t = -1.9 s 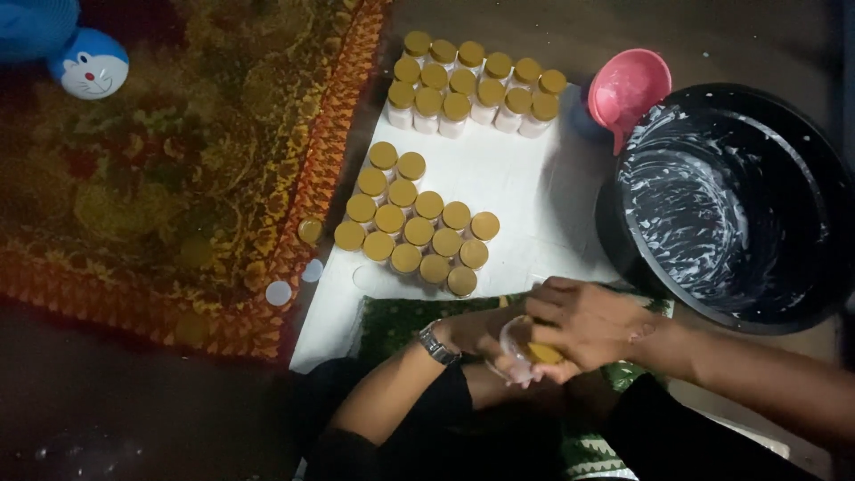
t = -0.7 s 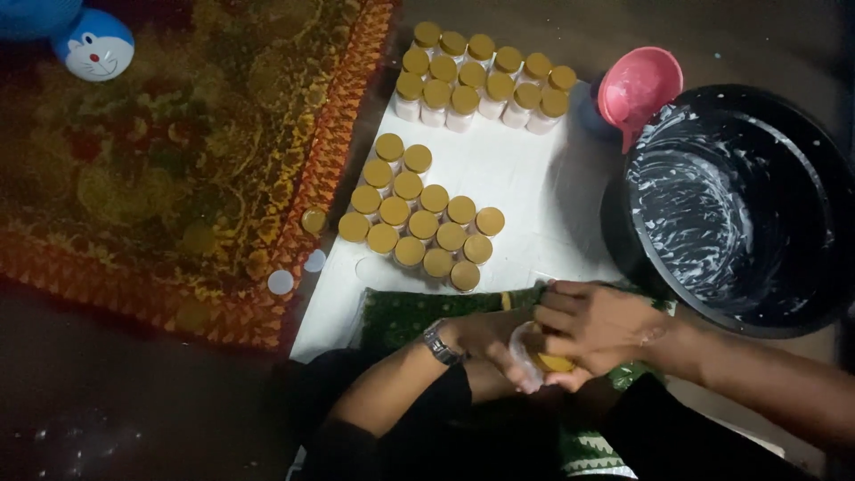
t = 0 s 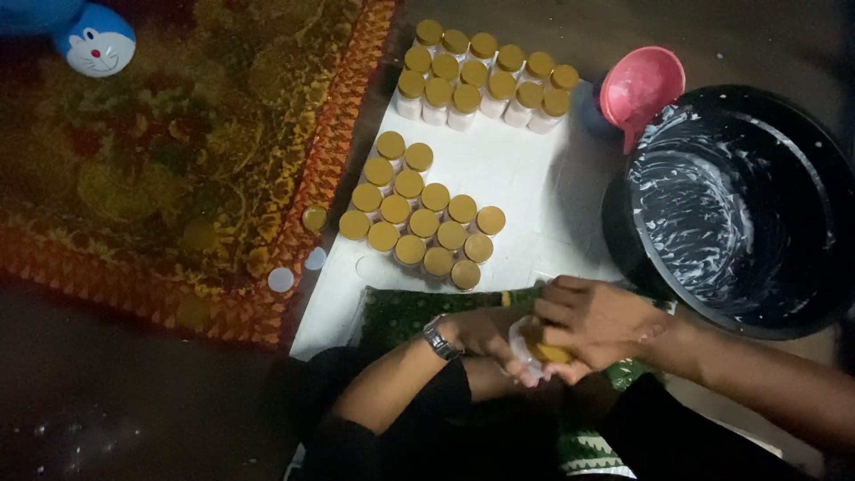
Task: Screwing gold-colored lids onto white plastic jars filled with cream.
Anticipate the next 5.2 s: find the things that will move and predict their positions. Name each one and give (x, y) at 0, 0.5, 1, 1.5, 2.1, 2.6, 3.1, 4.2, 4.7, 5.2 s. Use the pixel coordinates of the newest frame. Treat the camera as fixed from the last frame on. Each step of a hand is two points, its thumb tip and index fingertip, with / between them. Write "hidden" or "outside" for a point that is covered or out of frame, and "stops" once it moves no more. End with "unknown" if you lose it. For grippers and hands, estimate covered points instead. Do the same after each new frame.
white plastic jar of cream: (528, 347) (527, 317) (528, 314) (524, 345) (531, 322) (525, 325) (527, 303) (529, 304) (527, 336) (534, 319)
gold jar lid: (550, 349) (548, 313) (549, 308) (559, 339) (559, 317) (552, 315) (550, 290) (552, 296) (560, 325) (563, 312)
left hand: (533, 393)/(542, 372) (553, 355)/(535, 303) (561, 350)/(542, 300) (529, 365)/(544, 353) (551, 366)/(536, 317) (534, 369)/(537, 334) (556, 345)/(548, 300) (557, 345)/(537, 302) (535, 370)/(547, 343) (549, 365)/(545, 316)
right hand: (544, 367)/(544, 335) (544, 328)/(544, 294) (539, 316)/(549, 290) (557, 357)/(544, 322) (561, 331)/(548, 300) (542, 332)/(538, 299) (544, 307)/(541, 275) (544, 308)/(541, 280) (554, 343)/(554, 312) (557, 334)/(545, 291)

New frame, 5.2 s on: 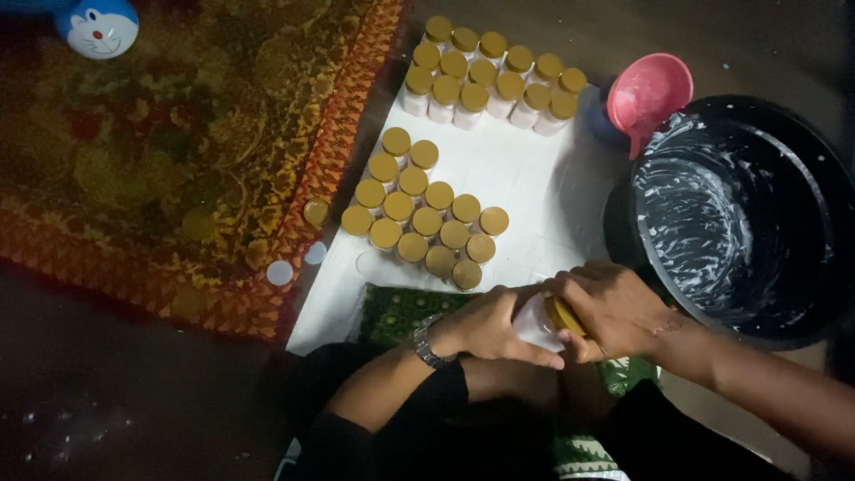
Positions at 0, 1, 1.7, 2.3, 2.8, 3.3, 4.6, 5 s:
white plastic jar of cream: (538, 323) (536, 309) (531, 307) (529, 316) (530, 311) (531, 321) (527, 313) (525, 331)
gold jar lid: (568, 317) (561, 305) (552, 297) (554, 309) (555, 301) (561, 310) (557, 307) (555, 316)
left hand: (553, 369)/(549, 320) (561, 351)/(547, 302) (556, 341)/(541, 294) (562, 351)/(546, 292) (567, 342)/(540, 291) (554, 364)/(549, 330) (565, 348)/(545, 286) (543, 361)/(548, 331)
right hand: (562, 339)/(550, 295) (559, 317)/(551, 283) (545, 313)/(559, 295) (550, 323)/(558, 296) (545, 315)/(551, 289) (553, 327)/(561, 296) (550, 325)/(555, 292) (554, 332)/(553, 297)

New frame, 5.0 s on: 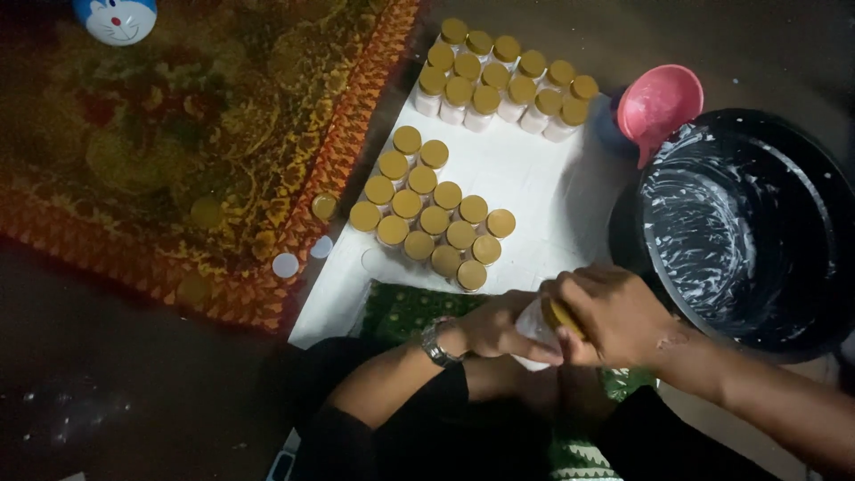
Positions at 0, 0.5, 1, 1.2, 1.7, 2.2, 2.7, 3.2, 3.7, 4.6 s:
white plastic jar of cream: (537, 331) (532, 340) (539, 326) (542, 331) (521, 307) (464, 169) (448, 174) (448, 185) stops
gold jar lid: (564, 318) (561, 338) (569, 315) (573, 319) (550, 290) (486, 151) (452, 163) (451, 174) stops
white plastic jar of cream: (480, 118) (480, 118) (480, 118) (480, 118) (480, 118) (480, 118) (480, 118) (480, 118) (476, 124) (479, 195)
gold jar lid: (485, 99) (485, 99) (485, 99) (485, 99) (485, 99) (485, 99) (485, 99) (485, 99) (480, 107) (502, 177)
left hand: (546, 362)/(553, 333) (532, 365)/(558, 352) (544, 342)/(560, 319) (550, 352)/(552, 351) (533, 296)/(543, 306) (439, 216)/(391, 164) (350, 195)/(352, 187) (349, 194)/(354, 188) (360, 196)/(361, 190) (486, 239)/(447, 173)
right hand: (560, 334)/(559, 299) (563, 356)/(542, 311) (564, 338)/(564, 302) (567, 336)/(555, 301) (550, 311)/(540, 278) (488, 166)/(499, 148) (451, 170)/(472, 169) (479, 130)/(495, 103) (471, 129)/(489, 96) (511, 211)/(501, 167)

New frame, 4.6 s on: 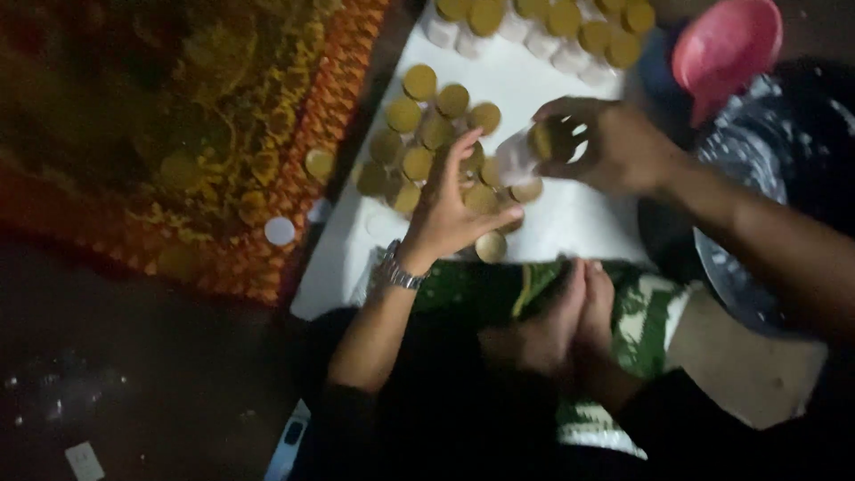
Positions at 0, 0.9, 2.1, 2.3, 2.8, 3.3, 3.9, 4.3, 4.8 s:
white plastic jar of cream: (518, 158) (553, 283) (554, 327) (552, 304) (549, 284) (552, 297) (562, 303) (561, 335) (560, 336)
gold jar lid: (550, 140) (635, 324) (591, 332) (585, 305) (584, 285) (592, 303) (603, 305) (607, 343) (606, 350)
left hand: (524, 211)/(480, 130) (568, 314)/(575, 248) (548, 371)/(578, 322) (571, 347)/(587, 289) (573, 315)/(564, 251) (581, 323)/(573, 265) (591, 336)/(576, 284) (559, 373)/(574, 339) (564, 378)/(580, 341)
right hand: (553, 177)/(544, 122) (613, 357)/(590, 300) (620, 352)/(552, 319) (586, 343)/(588, 282) (557, 313)/(578, 260) (563, 310)/(582, 279) (584, 309)/(576, 276) (589, 357)/(592, 326) (585, 374)/(594, 338)

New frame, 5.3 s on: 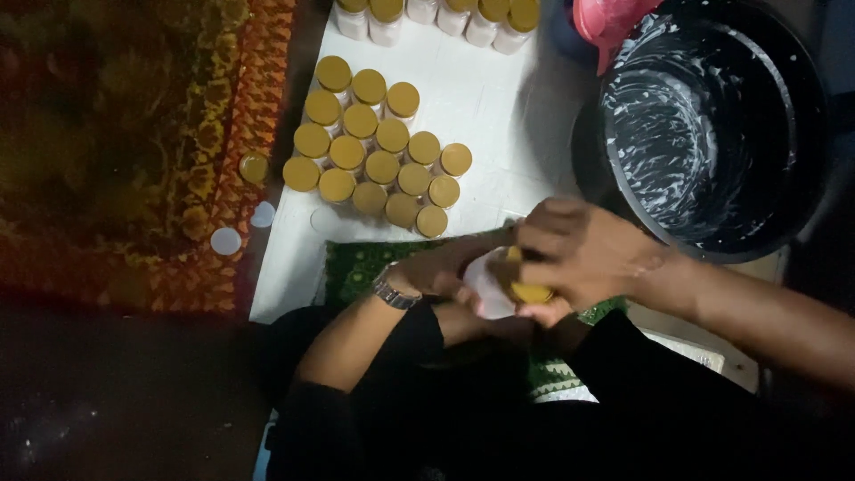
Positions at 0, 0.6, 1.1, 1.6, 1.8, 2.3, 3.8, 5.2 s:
white plastic jar of cream: (492, 285) (499, 277) (499, 257) (502, 276) (501, 263) (499, 250) (498, 259) (499, 271)
gold jar lid: (528, 279) (531, 269) (526, 244) (527, 254) (527, 239) (518, 225) (517, 232) (523, 249)
left hand: (492, 311)/(521, 273) (515, 323)/(528, 286) (526, 289)/(510, 235) (521, 302)/(527, 270) (535, 301)/(517, 240) (524, 286)/(517, 237) (526, 287)/(516, 255) (517, 297)/(519, 268)
right hand: (520, 312)/(528, 275) (527, 294)/(518, 252) (519, 261)/(512, 219) (532, 273)/(516, 233) (528, 262)/(517, 225) (515, 245)/(508, 207) (518, 247)/(508, 212) (527, 267)/(522, 241)

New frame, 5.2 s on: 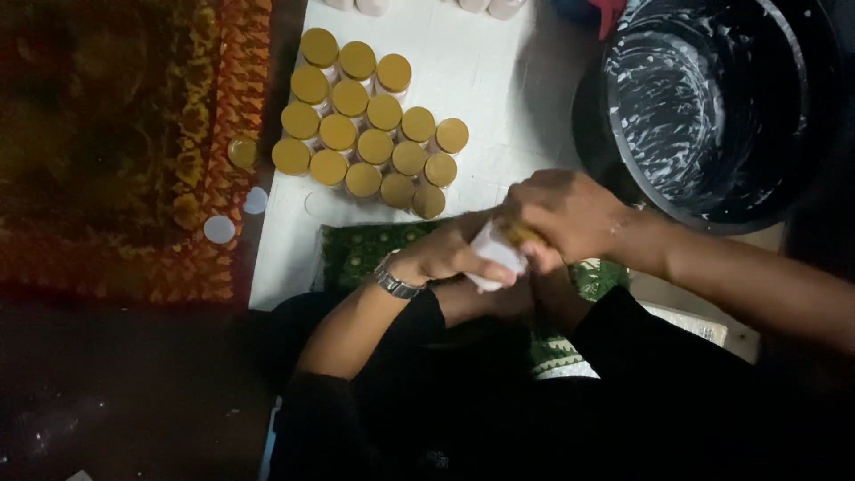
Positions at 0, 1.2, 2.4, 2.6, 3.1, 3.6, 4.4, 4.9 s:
white plastic jar of cream: (494, 257) (497, 256) (482, 223) (481, 217) (483, 275) (479, 217) (443, 153) (450, 103)
gold jar lid: (518, 232) (518, 256) (497, 193) (495, 187) (508, 256) (494, 196) (466, 131) (458, 87)
left hand: (512, 283)/(515, 252) (512, 289)/(519, 234) (504, 241)/(497, 215) (508, 242)/(494, 204) (482, 302)/(507, 283) (510, 244)/(485, 197) (474, 194)/(423, 114) (328, 131)/(293, 100)
right hand: (523, 251)/(518, 225) (523, 280)/(508, 247) (489, 183)/(489, 172) (485, 182)/(488, 174) (513, 275)/(501, 246) (487, 203)/(486, 175) (456, 131)/(473, 117) (439, 96)/(455, 84)

